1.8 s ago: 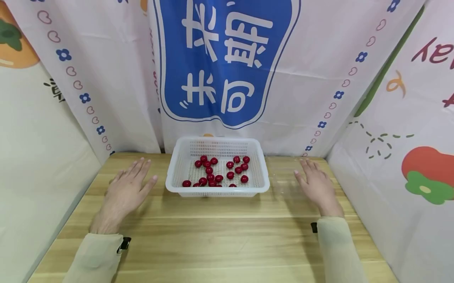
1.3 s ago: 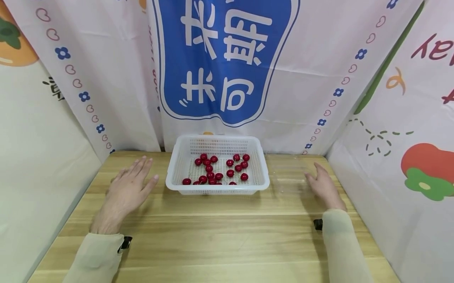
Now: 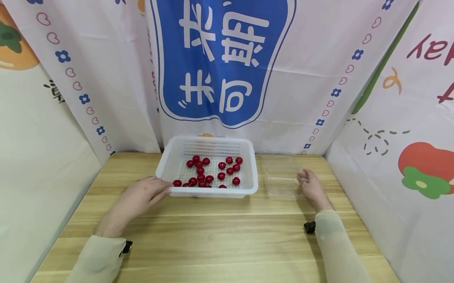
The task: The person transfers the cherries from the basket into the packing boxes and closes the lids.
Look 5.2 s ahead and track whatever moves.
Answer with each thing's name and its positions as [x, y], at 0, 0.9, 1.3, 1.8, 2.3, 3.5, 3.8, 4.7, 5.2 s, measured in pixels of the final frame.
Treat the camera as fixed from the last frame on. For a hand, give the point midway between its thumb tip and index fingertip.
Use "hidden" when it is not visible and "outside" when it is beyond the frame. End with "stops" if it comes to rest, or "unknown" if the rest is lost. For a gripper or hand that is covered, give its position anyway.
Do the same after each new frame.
white plastic basket: [208, 167] [184, 168] stops
clear plastic clamshell box: [281, 178] [264, 176] [265, 176] [265, 177] [265, 177] [260, 177] stops
red cherry: hidden hidden hidden hidden hidden [176, 184] [172, 186] [176, 181] [194, 173]
left hand: [165, 189] [142, 193] [142, 193] [152, 190] [167, 179] [171, 186] [166, 188] [172, 182] [190, 175]
right hand: [297, 173] [278, 171] [280, 172] [281, 176] [281, 177] [277, 177] stops

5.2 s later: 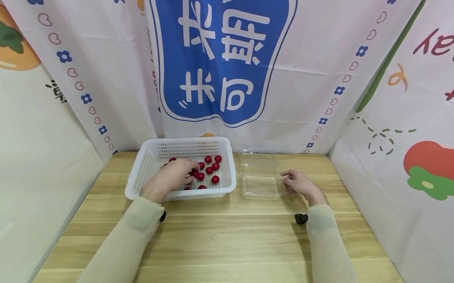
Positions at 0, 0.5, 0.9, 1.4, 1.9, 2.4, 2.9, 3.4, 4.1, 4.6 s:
red cherry: [194, 172] [212, 169] [226, 166] [246, 171] [254, 181] [258, 190] stops
left hand: [191, 174] [207, 171] [222, 167] [241, 173] [247, 182] [248, 180] [234, 168] [219, 171] [214, 181] [210, 184]

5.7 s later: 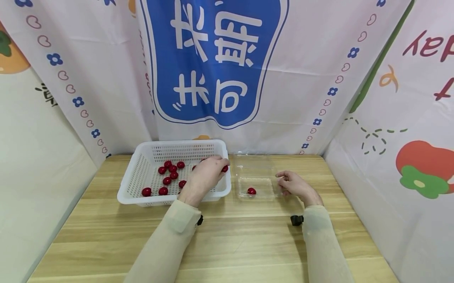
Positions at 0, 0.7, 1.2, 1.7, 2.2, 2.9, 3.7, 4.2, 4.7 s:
red cherry: [225, 168] [244, 176] [250, 184] [243, 188] stops
left hand: [221, 169] [238, 176] [242, 184] [243, 181] [226, 172] [204, 176] [198, 185] [196, 187] [195, 190]

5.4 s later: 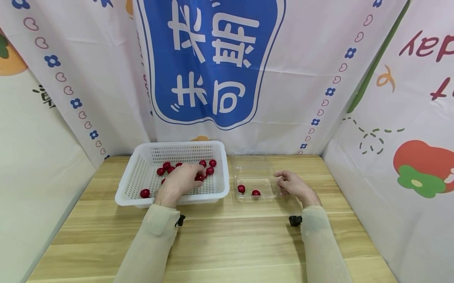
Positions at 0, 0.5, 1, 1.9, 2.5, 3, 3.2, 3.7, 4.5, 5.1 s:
red cherry: [199, 178] [211, 173] [230, 179] [247, 186] [245, 193] stops
left hand: [198, 181] [210, 175] [229, 180] [243, 186] [239, 181] [220, 177] [214, 177] [198, 177] [181, 188] [178, 192]

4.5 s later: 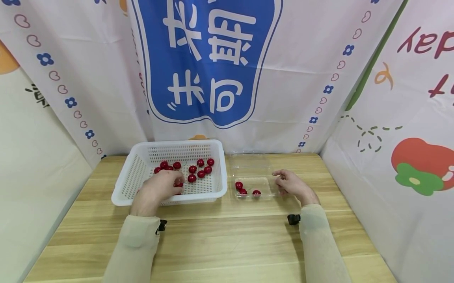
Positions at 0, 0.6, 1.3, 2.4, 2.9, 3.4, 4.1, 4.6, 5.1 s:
red cherry: hidden hidden [178, 191] [187, 178] [199, 175] [210, 175] [227, 177] [239, 179] [247, 185]
left hand: [178, 187] [175, 192] [174, 193] [187, 181] [197, 176] [207, 176] [224, 178] [236, 181] [243, 185]

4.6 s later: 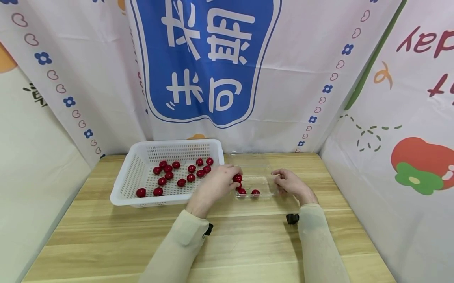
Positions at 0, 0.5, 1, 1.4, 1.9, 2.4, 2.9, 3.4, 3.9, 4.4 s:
red cherry: [238, 178] [246, 184] [249, 191] stops
left hand: [235, 180] [242, 185] [244, 187] [237, 179] [221, 173] [201, 172] [183, 171] [188, 189] [185, 191] [167, 176]

